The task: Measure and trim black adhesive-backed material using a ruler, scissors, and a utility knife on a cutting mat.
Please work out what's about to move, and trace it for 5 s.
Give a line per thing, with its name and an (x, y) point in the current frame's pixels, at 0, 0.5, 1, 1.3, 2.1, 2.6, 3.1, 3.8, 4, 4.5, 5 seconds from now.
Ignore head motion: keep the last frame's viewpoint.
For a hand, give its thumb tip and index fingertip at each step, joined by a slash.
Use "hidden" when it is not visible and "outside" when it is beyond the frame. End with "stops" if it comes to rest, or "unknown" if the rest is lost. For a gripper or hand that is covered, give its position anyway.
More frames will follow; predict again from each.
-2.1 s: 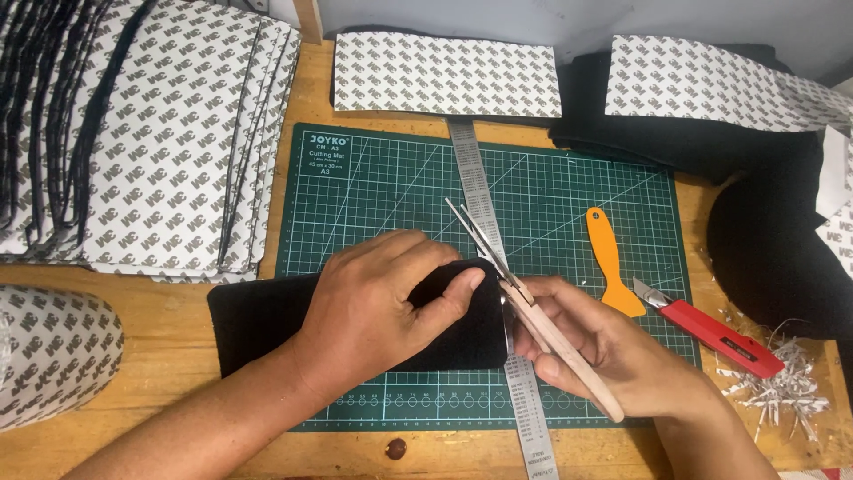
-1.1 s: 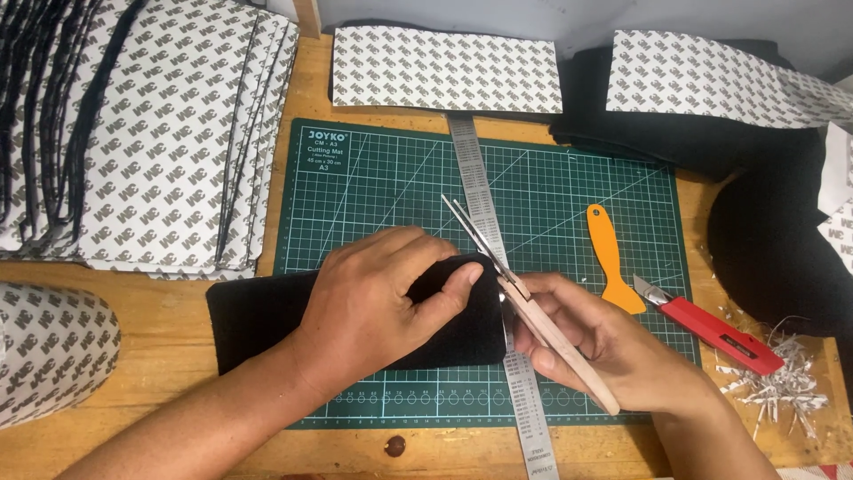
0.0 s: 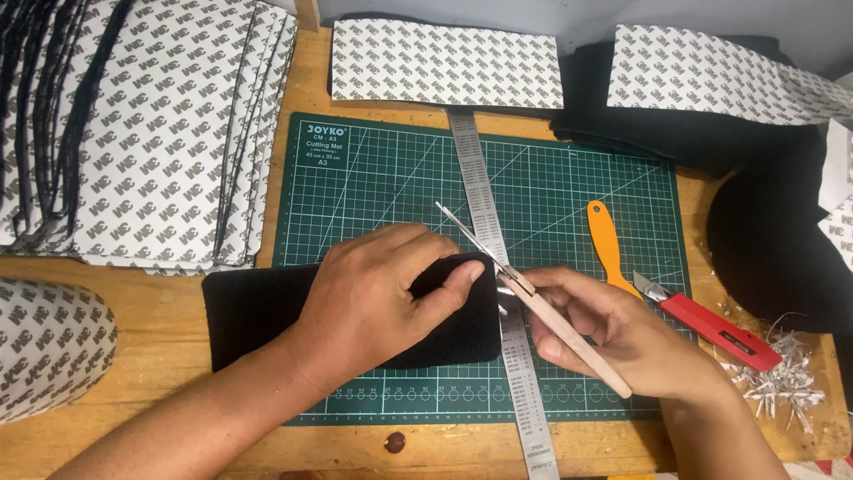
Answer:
beige-handled scissors: (526, 293) (529, 296) (533, 299) (534, 298) (534, 274) (535, 261) (522, 266) (532, 248) (555, 234) (551, 249) (547, 251)
left hand: (475, 270)/(451, 268) (476, 276)/(453, 269) (476, 282)/(448, 268) (478, 291)/(423, 244) (470, 276)/(435, 259) (452, 262)/(449, 232) (469, 275)/(463, 262) (441, 231)/(444, 235) (438, 223)/(444, 222) (462, 251)/(463, 251) (488, 298)/(490, 294)
right hand: (537, 349)/(508, 287) (541, 351)/(507, 293) (546, 355)/(515, 291) (548, 353)/(520, 289) (545, 330)/(529, 260) (534, 313)/(538, 238) (537, 298)/(532, 234) (529, 296)/(545, 219) (550, 284)/(571, 210) (579, 306)/(581, 242) (494, 315)/(496, 292)

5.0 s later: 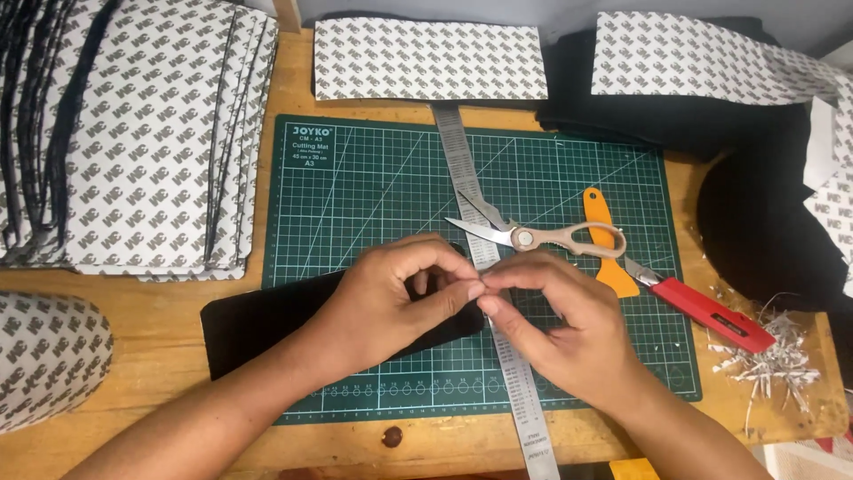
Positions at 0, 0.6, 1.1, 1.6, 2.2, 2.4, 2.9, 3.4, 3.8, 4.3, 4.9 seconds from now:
black rectangular adhesive-backed piece: (344, 320) (344, 320) (344, 320) (344, 320) (354, 317) (353, 316) (372, 315) (410, 297) (420, 260) (418, 262) (475, 197)
tiny white trimmed scrap: (480, 277) (514, 294) (811, 358) (781, 349) hidden hidden hidden hidden hidden hidden hidden
left hand: (478, 292)/(480, 288) (494, 314)/(497, 310) (483, 297)/(487, 279) (467, 290)/(465, 274) (454, 311)/(434, 260) (453, 303)/(436, 257) (469, 287)/(467, 278) (471, 275)/(466, 255) (498, 265)/(492, 223) (523, 285)/(525, 246) (392, 135)/(371, 103)
right hand: (484, 309)/(484, 286) (529, 300)/(527, 299) (821, 369)/(833, 361) (785, 356)/(789, 340) (816, 358)/(826, 345) (840, 368)/(847, 349) (599, 316)/(598, 239) (543, 299)/(539, 246) (545, 292)/(542, 258) (528, 303)/(525, 259) (566, 303)/(579, 278)

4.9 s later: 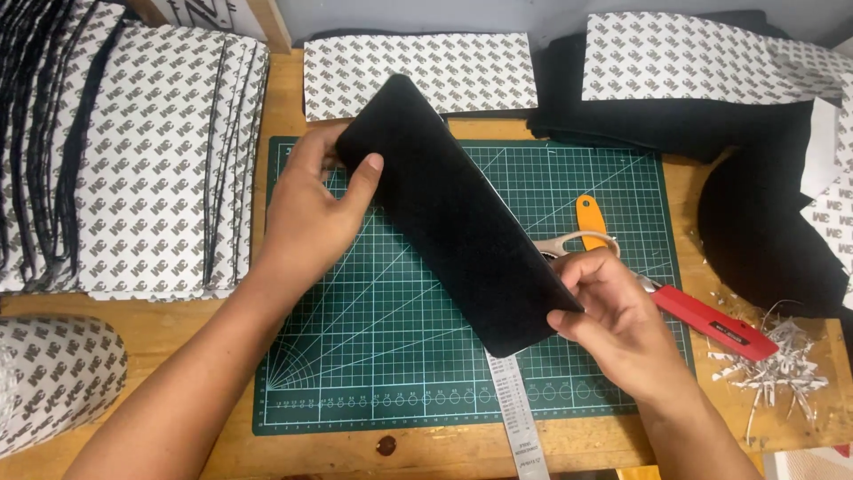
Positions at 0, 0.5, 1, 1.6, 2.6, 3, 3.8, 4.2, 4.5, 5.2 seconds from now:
black rectangular adhesive-backed piece: (456, 217) (457, 221) (440, 218) (414, 184) (424, 165) (436, 175) (438, 340) (432, 344) (424, 342) (368, 320)
beige-handled scissors: (544, 248) (544, 248) (544, 248) (544, 248) (544, 248) (544, 248) (544, 248) (544, 248) (544, 248) (524, 253)
left hand: (373, 160)/(354, 127) (370, 163)/(372, 143) (395, 181)/(392, 143) (363, 155)/(352, 119) (359, 150)/(341, 111) (361, 158)/(343, 112) (461, 255)/(477, 257) (461, 253)/(471, 261) (464, 247)/(474, 246) (443, 233)/(453, 225)
right hand: (553, 318)/(564, 294) (528, 322)/(538, 307) (513, 341)/(507, 314) (529, 300)/(528, 274) (517, 301)/(521, 303) (536, 293)/(548, 303) (540, 303)/(544, 247) (534, 302)/(533, 272) (525, 304)/(529, 286) (551, 305)/(565, 250)

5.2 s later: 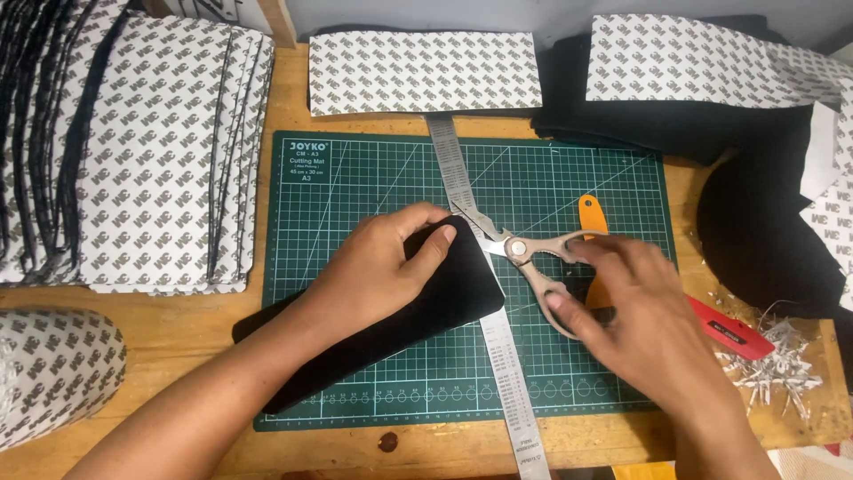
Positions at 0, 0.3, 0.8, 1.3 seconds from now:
black rectangular adhesive-backed piece: (376, 317) (374, 315) (379, 308) (404, 187)
beige-handled scissors: (529, 252) (527, 251) (572, 234) (582, 223)
left hand: (451, 231)/(460, 223) (449, 228)/(459, 225) (447, 222)/(457, 214) (310, 122)/(310, 127)
right hand: (556, 304)/(570, 250) (543, 320)/(551, 247) (585, 275)/(591, 228) (534, 283)/(545, 245)

